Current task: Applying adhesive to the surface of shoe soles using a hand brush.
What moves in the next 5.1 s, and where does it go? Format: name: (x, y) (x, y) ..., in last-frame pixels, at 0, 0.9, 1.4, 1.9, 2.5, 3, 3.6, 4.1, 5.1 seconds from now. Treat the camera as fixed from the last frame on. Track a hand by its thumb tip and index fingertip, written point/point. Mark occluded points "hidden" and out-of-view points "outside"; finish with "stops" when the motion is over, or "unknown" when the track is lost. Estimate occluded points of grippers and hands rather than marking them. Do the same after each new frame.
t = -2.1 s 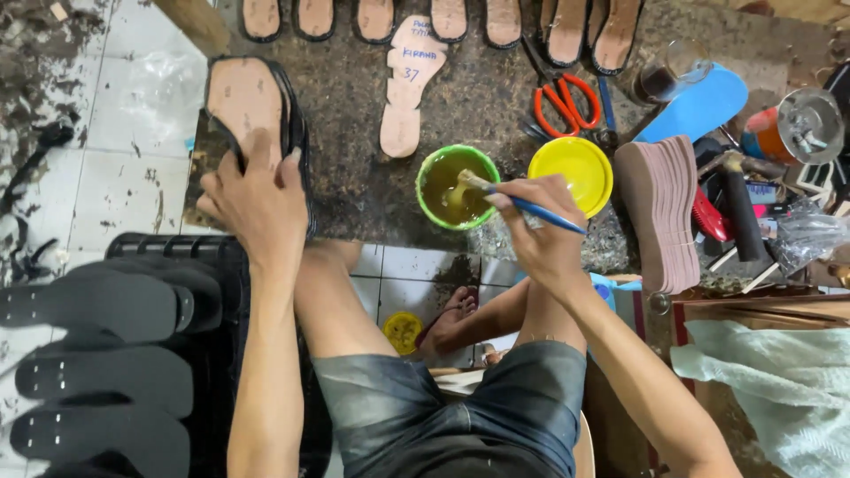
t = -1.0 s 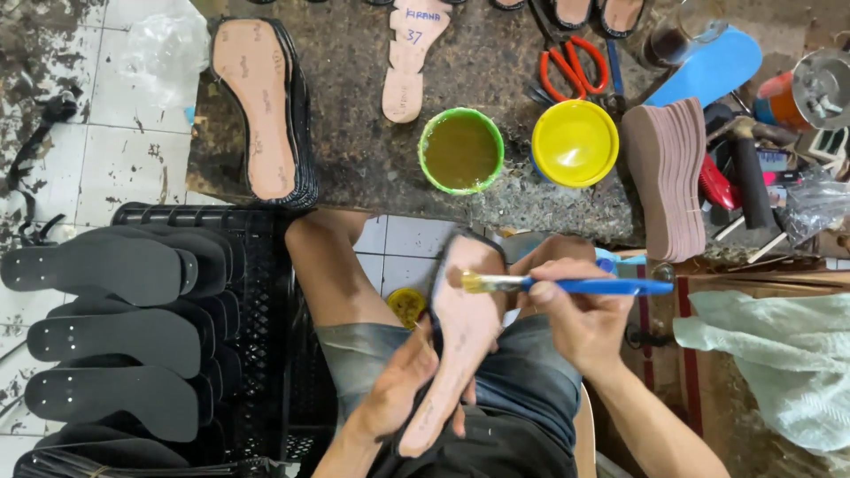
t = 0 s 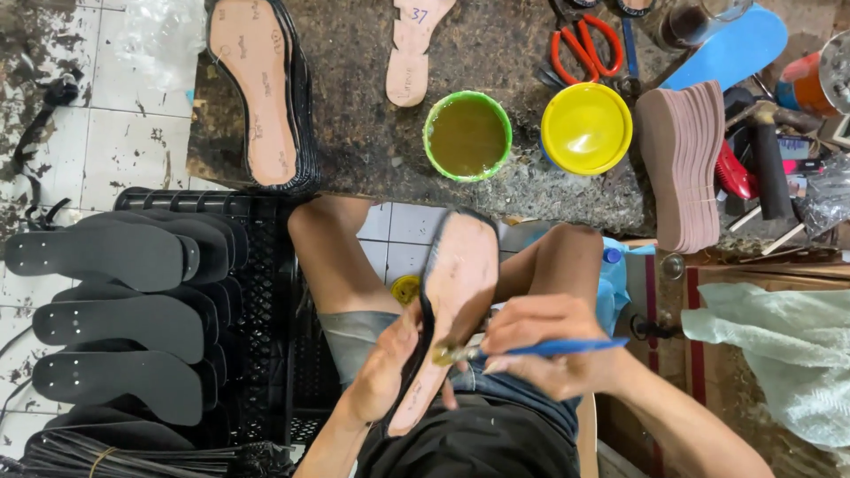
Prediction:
blue-handled glue brush: (531, 349) (499, 369) (513, 147) (576, 206) (534, 343) (468, 412) (478, 396) (502, 358) outside
tan shoe sole with black edging: (446, 319) (416, 260) (395, 267) (399, 290) (413, 312) (417, 292) (412, 259) (430, 264) outside
left hand: (410, 331)/(452, 302) (385, 263)/(397, 216) (370, 261)/(372, 225) (372, 287)/(394, 252) (378, 317)/(403, 276) (383, 297)/(401, 252) (376, 249)/(391, 203) (393, 257)/(408, 209) (476, 183)/(490, 166)
right hand: (495, 366)/(485, 352) (460, 377)/(453, 359) (486, 151)/(490, 143) (555, 210)/(545, 206) (493, 339)/(483, 336) (443, 399)/(438, 383) (440, 398)/(443, 381) (472, 358)/(458, 352) (518, 2)/outside

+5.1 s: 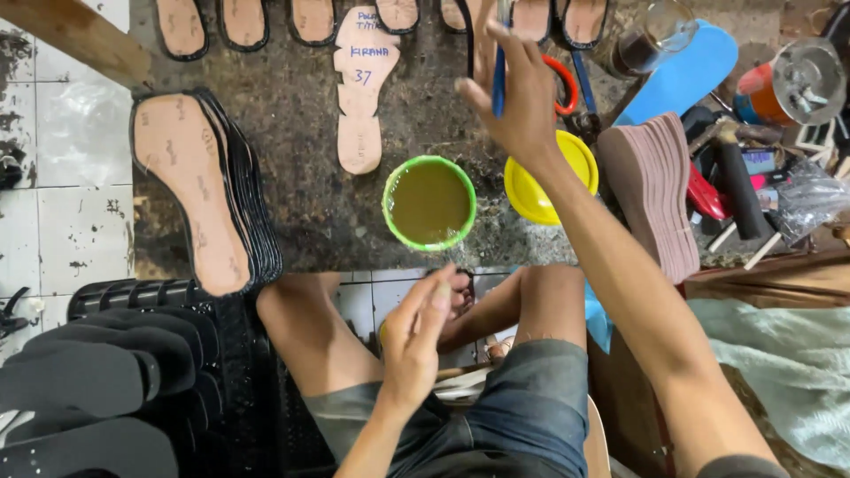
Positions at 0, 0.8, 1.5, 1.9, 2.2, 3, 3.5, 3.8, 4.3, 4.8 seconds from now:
blue-handled glue brush: (501, 64) (484, 149) (517, 254) (521, 300) (542, 390) outside outside outside (511, 340) (534, 265)
tan shoe sole with black edging: (487, 33) (471, 12) stops
tan shoe sole with black edging: (195, 189) (195, 189) (280, 281) (405, 372) (451, 413) (445, 416) (404, 372) (410, 363) (380, 355) (383, 388)
left hand: (441, 296)/(455, 267) (327, 249)/(310, 227) (336, 335)/(254, 288) (379, 398)/(414, 373) (421, 467)/(448, 408) (414, 468)/(446, 425) (370, 437)/(395, 373) (376, 428)/(398, 364) (343, 388)/(365, 339) (351, 412)/(363, 362)
right hand: (460, 79)/(490, 32) (452, 146)/(449, 127) (486, 253)/(484, 245) (511, 297)/(510, 310) (509, 393)/(507, 378) outside/(489, 475) outside outside (462, 342)/(463, 335) (498, 263)/(495, 264)

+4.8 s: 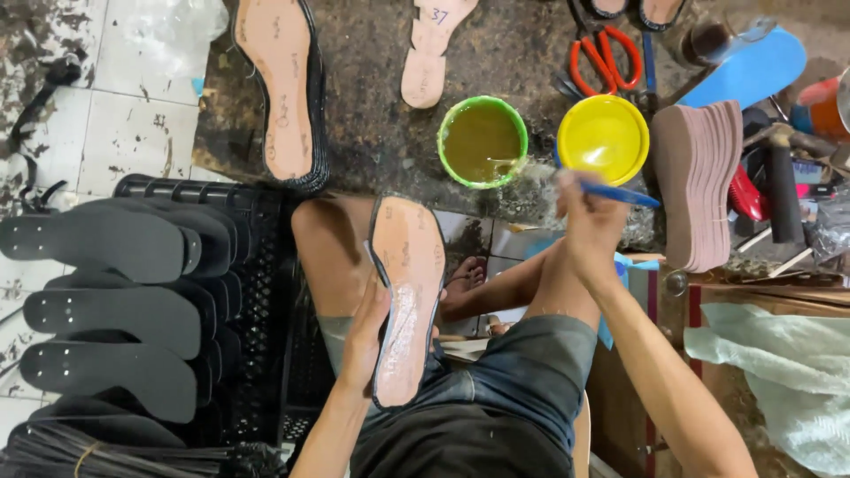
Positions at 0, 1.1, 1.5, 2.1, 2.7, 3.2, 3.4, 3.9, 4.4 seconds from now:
blue-handled glue brush: (588, 186) (550, 353) (509, 433) (530, 432) (538, 367) (541, 115) outside outside (527, 129)
tan shoe sole with black edging: (406, 299) (447, 318) (436, 291) (439, 289) (416, 234) (486, 6) outside outside outside
left hand: (390, 287)/(403, 254) (418, 319)/(429, 273) (404, 285)/(431, 247) (410, 279)/(434, 231) (393, 235)/(407, 204) (433, 132)/(437, 98) (437, 145)/(443, 123) (427, 163)/(434, 150) (360, 92)/(344, 76)
right hand: (554, 179)/(549, 183) (536, 379)/(501, 351) (488, 410)/(479, 404) (502, 418)/(487, 400) (508, 352)/(491, 342) (482, 142)/(523, 73) (481, 7)/outside outside (495, 127)/(495, 112)

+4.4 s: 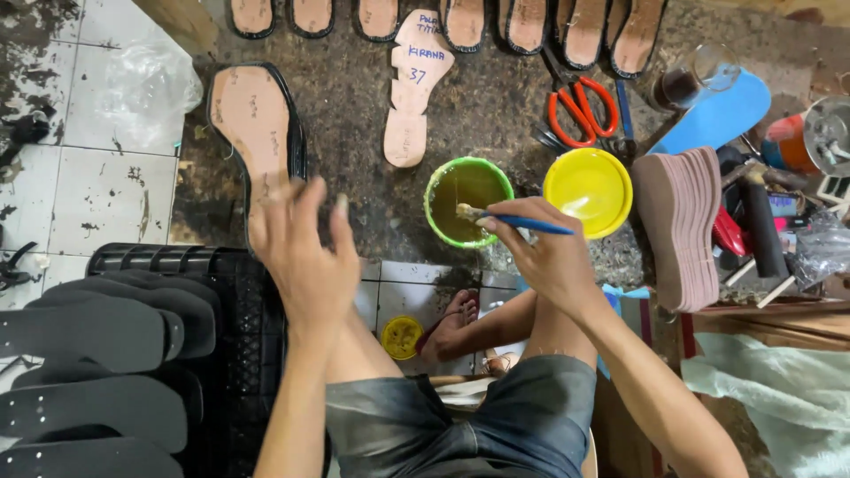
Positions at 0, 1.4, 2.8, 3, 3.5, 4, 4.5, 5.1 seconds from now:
blue-handled glue brush: (515, 220) (602, 404) outside outside outside (531, 269) (569, 256) (577, 386)
tan shoe sole with black edging: (259, 149) (479, 421) (439, 373) (427, 365) (429, 358) (410, 332) (409, 351) (425, 412)
left hand: (343, 196)/(325, 181) (463, 463)/(474, 403) (421, 417)/(446, 363) (406, 406)/(426, 343) (409, 397)/(430, 335) (387, 343)/(394, 300) (386, 358)/(386, 321) (394, 442)/(418, 388)
right hand: (482, 218)/(481, 205) (557, 403)/(556, 391) outside outside outside (494, 273)/(498, 264) (547, 251)/(547, 243) (536, 385)/(528, 377)

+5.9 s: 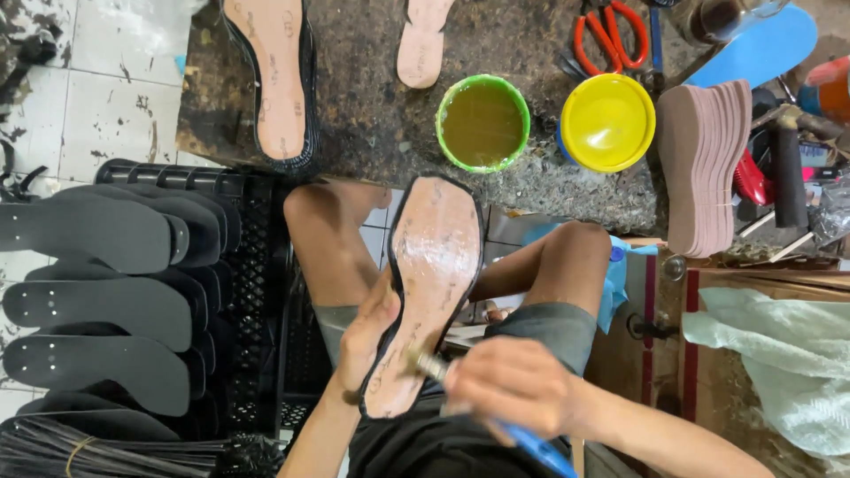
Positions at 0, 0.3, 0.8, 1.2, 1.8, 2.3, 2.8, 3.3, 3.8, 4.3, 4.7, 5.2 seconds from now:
blue-handled glue brush: (491, 416) (513, 378) (470, 420) (503, 422) (536, 293) (474, 63) outside (471, 27) (531, 142) (596, 184) (633, 262) (613, 333)
tan shoe sole with black edging: (426, 295) (422, 292) (417, 259) (433, 272) (403, 231) outside outside outside outside hidden hidden hidden
tan shoe sole with black edging: (274, 68) (274, 68) (274, 68) (274, 68) (274, 68) (274, 68) (274, 68) (274, 68) (277, 44) (420, 286) (446, 317) (470, 348)
left hand: (397, 300)/(419, 262) (396, 286)/(419, 245) (387, 251)/(408, 208) (399, 276)/(418, 228) (380, 246)/(378, 205) (383, 162)/(393, 127) (406, 163)/(418, 152) (351, 94)/(341, 72) (321, 95)/(227, 44) (398, 270)/(443, 269) (423, 320)/(454, 295) (443, 373)/(474, 335)
right hand: (468, 398)/(457, 384) (495, 370)/(476, 354) (443, 420)/(447, 406) (471, 398)/(457, 388) (498, 296)/(496, 265) (417, 99)/(448, 26) outside (447, 16)/outside (513, 130)/(511, 120) (562, 175)/(558, 174) (617, 261)/(604, 256) (568, 323)/(564, 322)

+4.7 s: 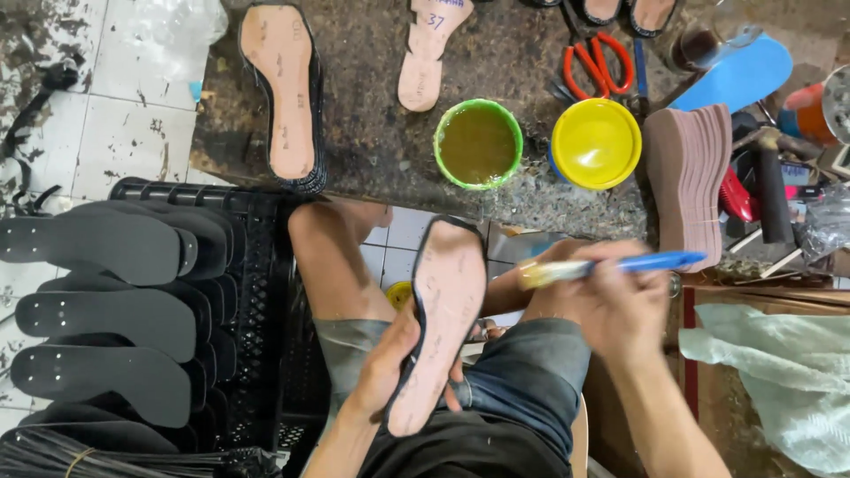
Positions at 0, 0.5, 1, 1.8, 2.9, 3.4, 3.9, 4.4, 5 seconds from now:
blue-handled glue brush: (611, 266) (593, 331) (530, 376) (530, 386) (513, 387) (512, 418) (522, 337) (472, 389) (496, 383)
tan shoe sole with black edging: (441, 327) (465, 357) (444, 335) (425, 275) (416, 327) (426, 303) (418, 291) (414, 280) (431, 277)
left hand: (416, 323)/(446, 301) (435, 375)/(465, 340) (417, 352)/(430, 307) (401, 279)/(437, 251) (377, 324)/(407, 287) (388, 313)/(406, 269) (383, 286)/(403, 236) (373, 247)/(421, 225) (393, 268)/(406, 224)
right hand: (596, 264)/(584, 260) (550, 322)/(547, 322) (495, 379)/(490, 364) (482, 384)/(478, 365) (487, 384)/(484, 367) (497, 387)/(481, 375) (476, 350)/(466, 340) (443, 395)/(440, 386) (469, 380)/(454, 363)

